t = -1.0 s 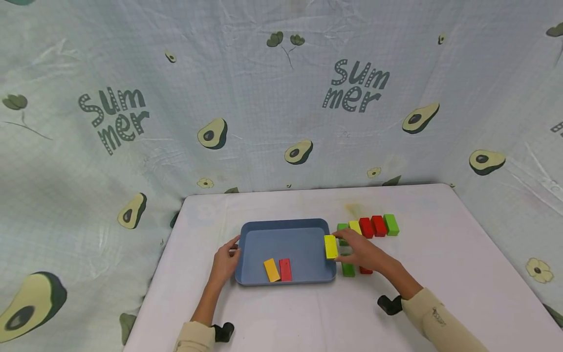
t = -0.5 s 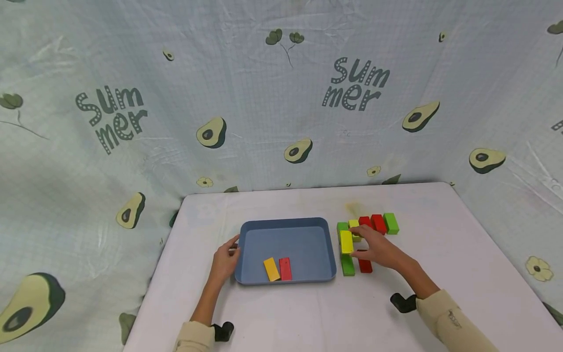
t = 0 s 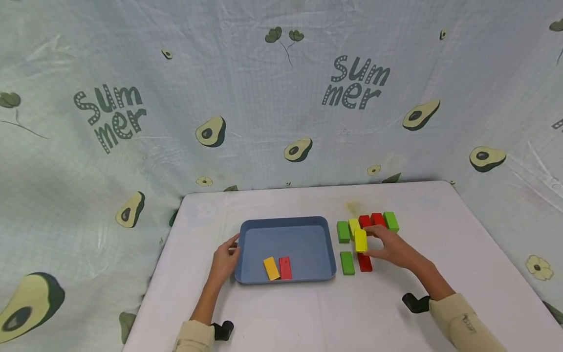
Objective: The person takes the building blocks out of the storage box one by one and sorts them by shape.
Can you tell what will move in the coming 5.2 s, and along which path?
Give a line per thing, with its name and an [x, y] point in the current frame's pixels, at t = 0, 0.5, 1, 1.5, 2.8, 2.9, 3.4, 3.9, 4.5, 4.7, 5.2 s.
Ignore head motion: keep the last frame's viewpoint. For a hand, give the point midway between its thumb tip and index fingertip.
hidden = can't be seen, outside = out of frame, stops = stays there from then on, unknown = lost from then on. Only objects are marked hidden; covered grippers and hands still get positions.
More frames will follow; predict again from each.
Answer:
yellow rectangular block: [361, 241] [369, 242] [375, 244] [376, 252] stops
right hand: [360, 242] [369, 244] [376, 247] [375, 255] [375, 256] [373, 253] [362, 238] [351, 237] [338, 235] [332, 234] [316, 237]

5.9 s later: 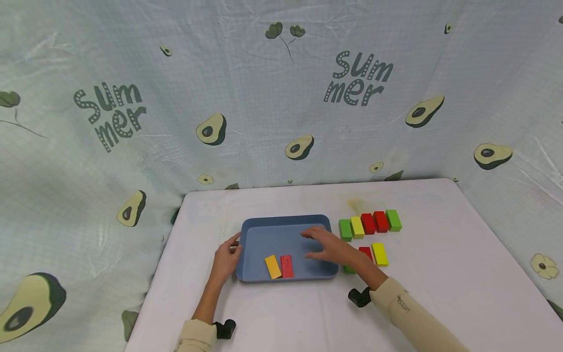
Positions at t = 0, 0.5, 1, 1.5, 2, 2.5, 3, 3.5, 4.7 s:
red rectangular block: [287, 266] [287, 266] [287, 266] [286, 266] [287, 266] [287, 266] [286, 265] [286, 265] [300, 255]
right hand: [299, 246] [290, 251] [285, 259] [279, 265] [280, 266] [283, 265] [286, 264] [285, 264] [298, 255]

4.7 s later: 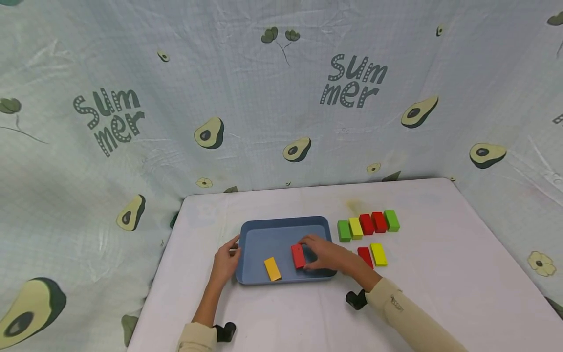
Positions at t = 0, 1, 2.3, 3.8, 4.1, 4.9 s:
red rectangular block: [298, 256] [313, 247] [333, 243] [379, 239] [387, 243] [389, 247]
right hand: [297, 257] [312, 248] [331, 243] [378, 240] [384, 243] [387, 249]

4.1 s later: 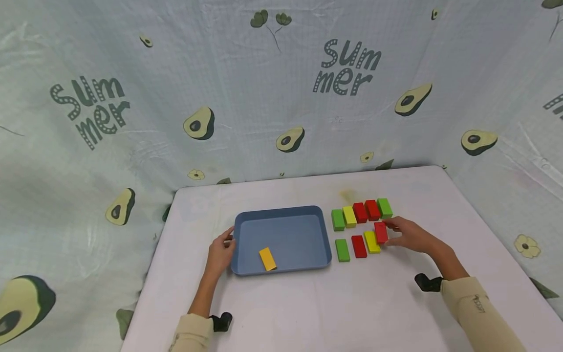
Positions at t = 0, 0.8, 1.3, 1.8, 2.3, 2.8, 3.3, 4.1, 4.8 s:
right hand: [378, 232] [381, 238] [382, 241] [381, 240] [379, 236] [368, 219] [343, 218] [321, 219] [309, 224]

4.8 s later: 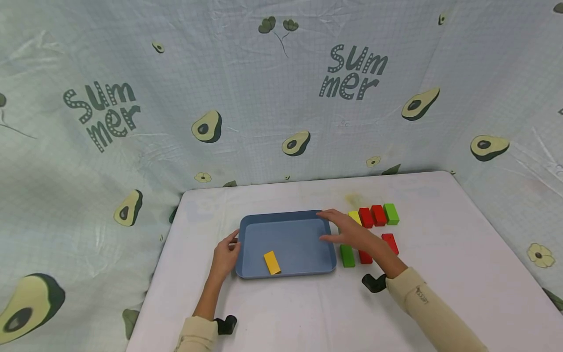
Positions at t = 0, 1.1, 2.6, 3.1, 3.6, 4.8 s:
orange rectangular block: [272, 263] [272, 263] [272, 263] [272, 263] [273, 261] [312, 235]
right hand: [314, 227] [288, 245] [274, 259] [271, 262] [273, 261] [311, 235]

